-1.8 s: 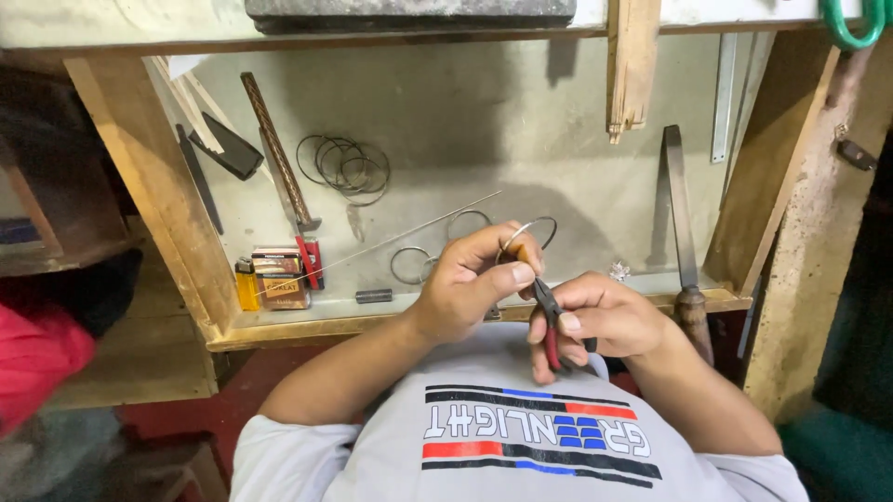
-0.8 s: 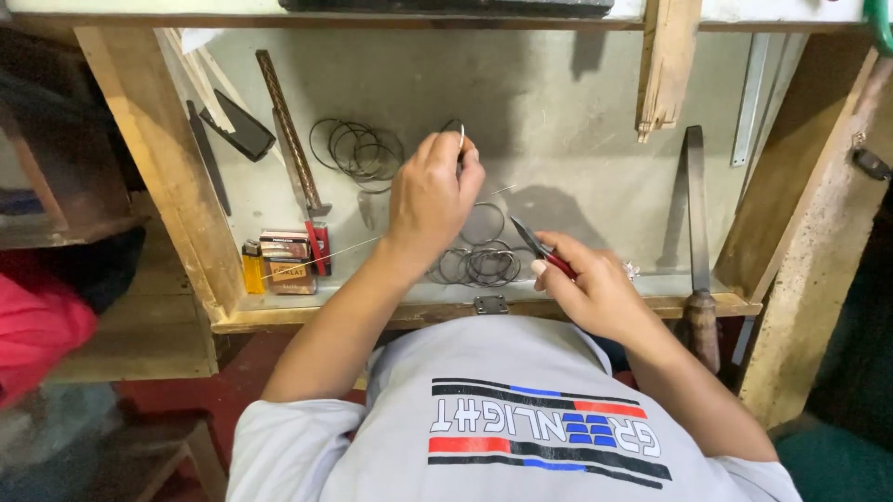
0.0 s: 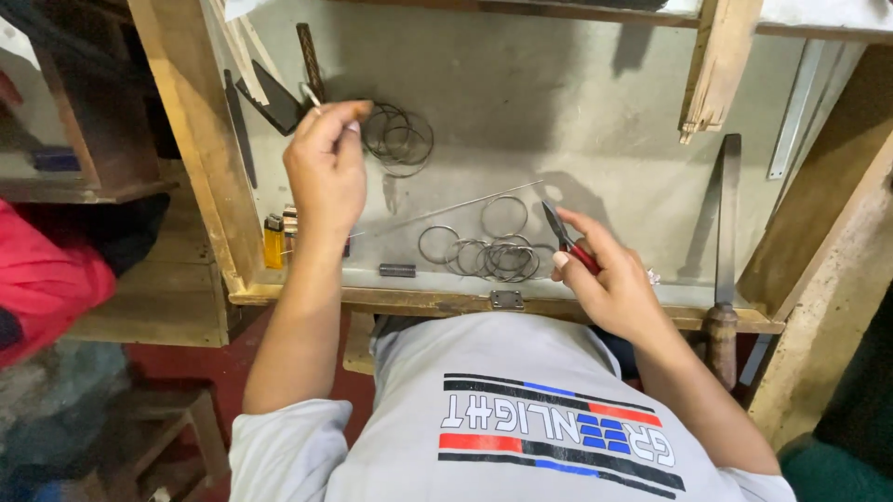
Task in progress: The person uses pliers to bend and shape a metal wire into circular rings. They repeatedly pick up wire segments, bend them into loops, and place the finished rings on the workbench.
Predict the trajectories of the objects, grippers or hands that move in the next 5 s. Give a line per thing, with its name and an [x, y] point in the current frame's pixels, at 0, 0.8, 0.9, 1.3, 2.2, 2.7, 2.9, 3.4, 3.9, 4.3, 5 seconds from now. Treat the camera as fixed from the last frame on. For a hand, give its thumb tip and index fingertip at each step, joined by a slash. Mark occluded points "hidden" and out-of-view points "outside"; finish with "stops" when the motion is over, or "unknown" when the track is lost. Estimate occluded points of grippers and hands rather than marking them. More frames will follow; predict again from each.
red-handled pliers: [569, 244] [580, 242] [590, 240] [690, 289] [739, 348] [720, 331] [747, 363] [760, 340] [761, 335] [751, 276] outside
metal wire ring: [313, 102] [336, 86] [399, 120] [579, 229] [609, 223] [593, 238] [582, 281] [580, 280] [612, 256] [508, 124] [439, 137]
metal wire ring: hidden [390, 136] [444, 178] [625, 300] [620, 320] [653, 338] [669, 326] [680, 321] [684, 320] [555, 213] hidden
left hand: [349, 125]/[367, 105] [363, 110]/[367, 106] [434, 152]/[440, 145] [613, 306]/[615, 252] [633, 280]/[643, 260] [649, 324]/[670, 307] [659, 332]/[664, 330] [643, 335]/[666, 326] [665, 324]/[689, 297] [546, 179]/[552, 171] [426, 176]/[427, 132]
right hand: [562, 258]/[557, 213] [569, 253]/[572, 205] [579, 253]/[589, 193] [637, 304]/[630, 302] [709, 369]/[693, 295] [700, 358]/[669, 295] [677, 350]/[683, 328] [700, 335]/[697, 314] [699, 330]/[693, 316] [713, 280]/[711, 253] outside

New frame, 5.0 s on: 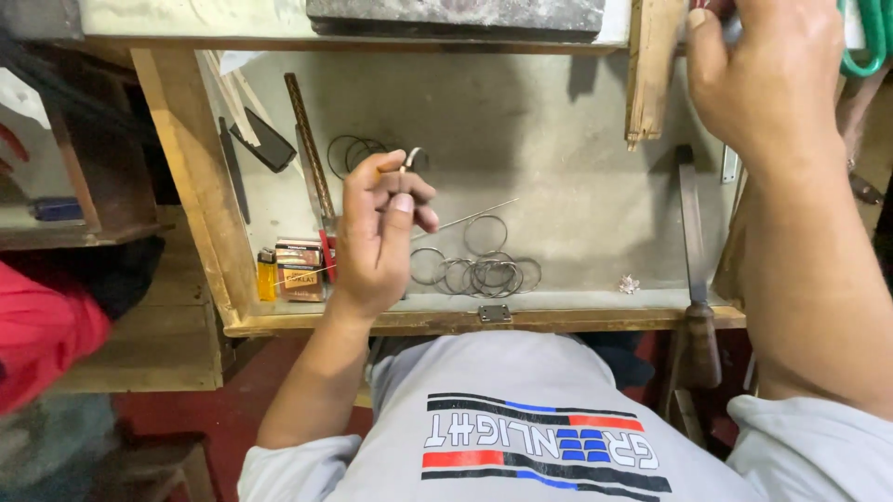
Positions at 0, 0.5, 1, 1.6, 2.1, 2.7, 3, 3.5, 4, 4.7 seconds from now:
red-handled pliers: [705, 6] [733, 36] [733, 36] [733, 36] [733, 36] [705, 18] [741, 16] [678, 267] [672, 268] [661, 279]
metal wire ring: [410, 165] [583, 256] [625, 299] [589, 278] [493, 244] [531, 267] [534, 277] [549, 312] [542, 338] [539, 347]
left hand: [401, 199]/[399, 161] [543, 276]/[569, 213] [607, 271]/[630, 266] [602, 256]/[621, 232] [510, 223]/[510, 210] [524, 241]/[522, 235] [538, 245]/[534, 240] [557, 275]/[552, 280] [574, 305]/[551, 306] [566, 310]/[542, 310]
right hand: [714, 18]/[720, 12] [606, 264]/[602, 237] [629, 343]/[638, 309] [662, 294]/[654, 271] [814, 128]/[824, 125] [693, 63]/[746, 14] [749, 49]/[765, 20] [677, 306]/[685, 235] [648, 302]/[675, 261] [640, 315]/[669, 273]

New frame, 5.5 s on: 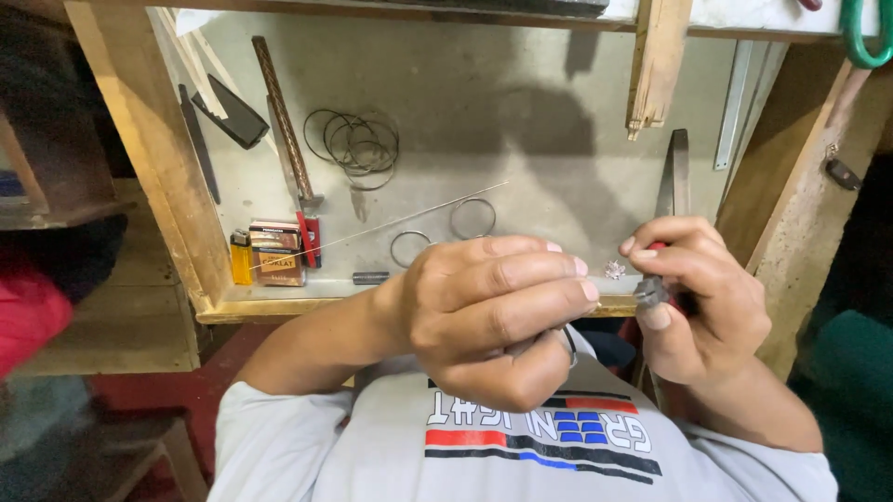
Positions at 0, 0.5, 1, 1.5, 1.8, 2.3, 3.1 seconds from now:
red-handled pliers: [656, 283] [638, 342] [644, 308] [648, 228] [626, 232] [610, 242] [600, 242]
metal wire ring: [567, 342] [593, 302] [597, 287] [592, 252] [577, 272] [582, 266] [496, 95]
left hand: [548, 340]/[545, 347] [573, 318]/[573, 312] [565, 283]/[563, 277] [568, 252]/[565, 259] [570, 252]/[580, 265] [553, 252]/[565, 221] [500, 60]/[491, 64]
right hand: [654, 306]/[638, 258] [600, 320]/[596, 305] [622, 308]/[622, 280] [604, 223]/[601, 204] [600, 232]/[587, 233] [579, 247]/[571, 247] [580, 251]/[565, 235]

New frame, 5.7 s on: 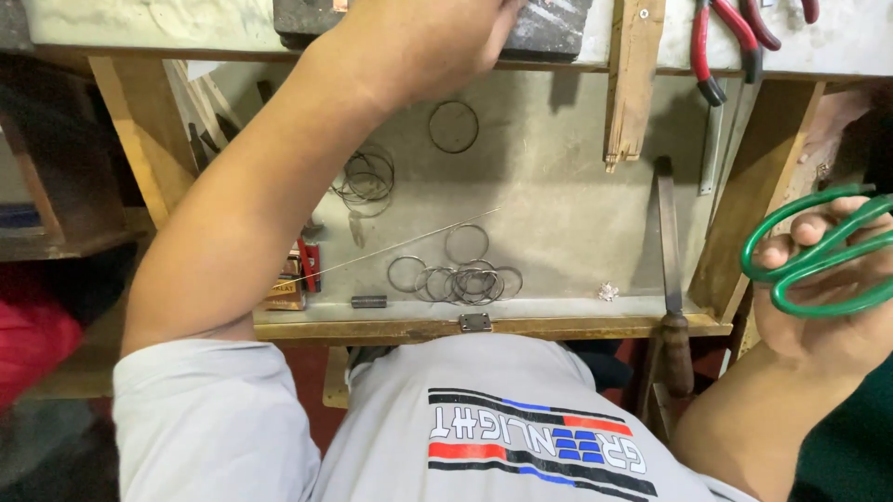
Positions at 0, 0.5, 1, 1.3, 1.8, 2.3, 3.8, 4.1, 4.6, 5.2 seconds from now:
green-handled metal shears: [834, 255] [808, 257] [687, 278] [640, 285] [616, 285] [607, 312] [611, 324] [577, 321] [580, 313] [588, 339]
tiny piece of solder sheet: hidden hidden hidden hidden [563, 274] [566, 277] [566, 280] [568, 283] [571, 287] [576, 298]
right hand: [888, 242]/[837, 205] [826, 267]/[765, 226] [702, 285]/[648, 255] [617, 298]/[607, 263] [572, 272]/[602, 254] [577, 278]/[614, 267] [563, 323]/[592, 290] [552, 329]/[571, 298] [580, 325]/[587, 313] [552, 342]/[574, 341]

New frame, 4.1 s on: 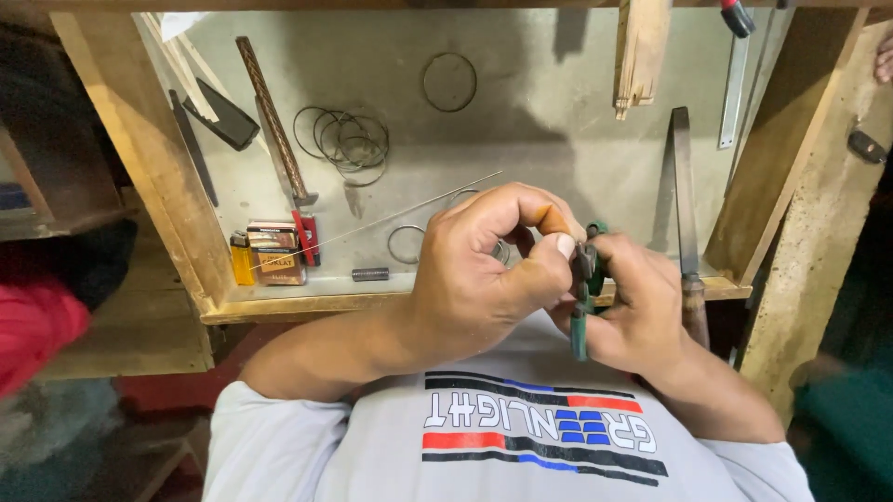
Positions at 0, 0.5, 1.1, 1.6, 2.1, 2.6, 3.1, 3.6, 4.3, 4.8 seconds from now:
green-handled metal shears: [586, 283] [587, 277] [598, 311] [598, 324] [604, 335] [604, 338] [607, 338] [609, 339] [605, 341] [602, 342]
tiny piece of solder sheet: [576, 244] [580, 247] [585, 259] [594, 269] [594, 272] [592, 275] [589, 275] [588, 277] stops
left hand: [564, 242]/[559, 253] [563, 248]/[562, 252] [572, 266]/[570, 240] [579, 287]/[583, 259] [577, 281]/[584, 262] [573, 289]/[578, 265] [569, 289]/[577, 265] [569, 289]/[576, 265] [572, 295]/[571, 268] [573, 301]/[573, 272]
right hand: [560, 297]/[581, 265] [590, 292]/[598, 279] [560, 311]/[584, 309] [568, 328]/[572, 303] [553, 349]/[570, 317] [551, 348]/[570, 313] [552, 341]/[577, 321] [562, 330]/[586, 327] [586, 334]/[592, 325] [581, 331]/[605, 328]

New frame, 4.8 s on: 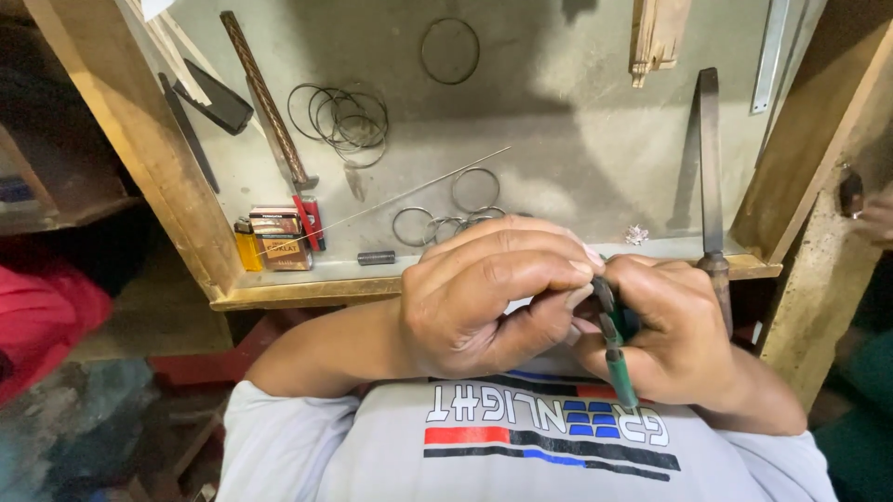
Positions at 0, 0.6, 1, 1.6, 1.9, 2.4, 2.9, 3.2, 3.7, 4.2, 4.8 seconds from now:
green-handled metal shears: [613, 335] [611, 329] [609, 330] [617, 327] [613, 318] outside hidden hidden hidden hidden hidden
tiny piece of solder sheet: [593, 282] [591, 280] [592, 280] [593, 269] [590, 258] [549, 209] [558, 190] [564, 215] [574, 234] [571, 229] [604, 222]
left hand: [575, 303]/[575, 270] [576, 297]/[574, 269] [575, 298]/[575, 269] [577, 273]/[582, 255] [576, 264]/[579, 246] [543, 188]/[547, 186] [550, 192]/[556, 200] [560, 217]/[561, 227] [565, 233]/[565, 246] [565, 225]/[568, 240] [410, 67]/[394, 64]
right hand: [590, 322]/[616, 320] [578, 310]/[603, 314] [587, 321]/[593, 316] [564, 333]/[575, 309] [567, 329]/[575, 301] outside [623, 165]/[630, 146] [579, 212]/[580, 210] [589, 230]/[590, 227] [579, 218]/[579, 228] [608, 222]/[605, 232]

